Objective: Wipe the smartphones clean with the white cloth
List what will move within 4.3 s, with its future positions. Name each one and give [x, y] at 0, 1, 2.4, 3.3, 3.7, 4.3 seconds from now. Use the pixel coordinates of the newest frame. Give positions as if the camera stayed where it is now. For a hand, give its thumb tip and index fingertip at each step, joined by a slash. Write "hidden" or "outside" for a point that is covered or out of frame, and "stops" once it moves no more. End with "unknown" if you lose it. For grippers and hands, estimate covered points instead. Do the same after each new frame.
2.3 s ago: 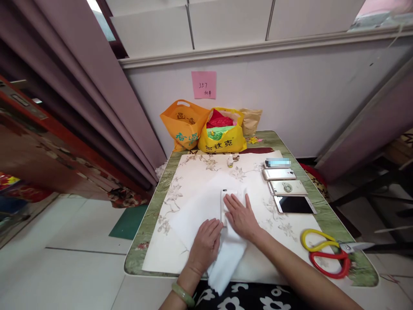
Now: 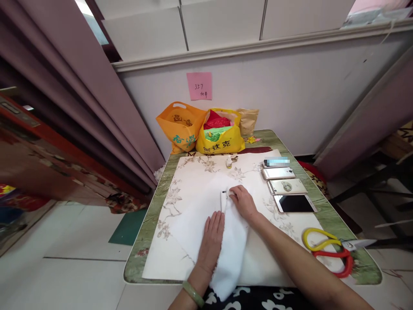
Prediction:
left hand: [214, 235]/[225, 215] [228, 235]/[226, 216] [224, 235]/[225, 215] [220, 237]/[224, 216] [224, 233]/[224, 215] [220, 233]/[220, 216]
right hand: [232, 193]/[228, 191] [229, 213]/[227, 216] [229, 201]/[229, 190] [221, 202]/[222, 190] [240, 227]/[232, 213] [229, 202]/[226, 190]

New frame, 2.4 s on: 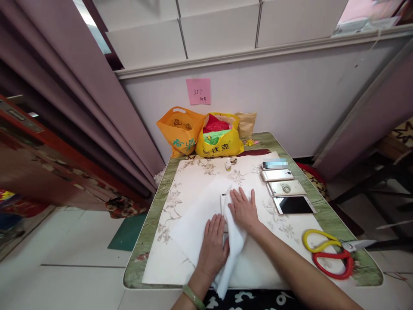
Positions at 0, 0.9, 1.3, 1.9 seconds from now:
white cloth: [232, 236] [230, 238] [233, 247] [231, 239]
right hand: [229, 204]/[229, 193] [222, 206]/[222, 194] [240, 230]/[232, 216] [229, 205]/[226, 193]

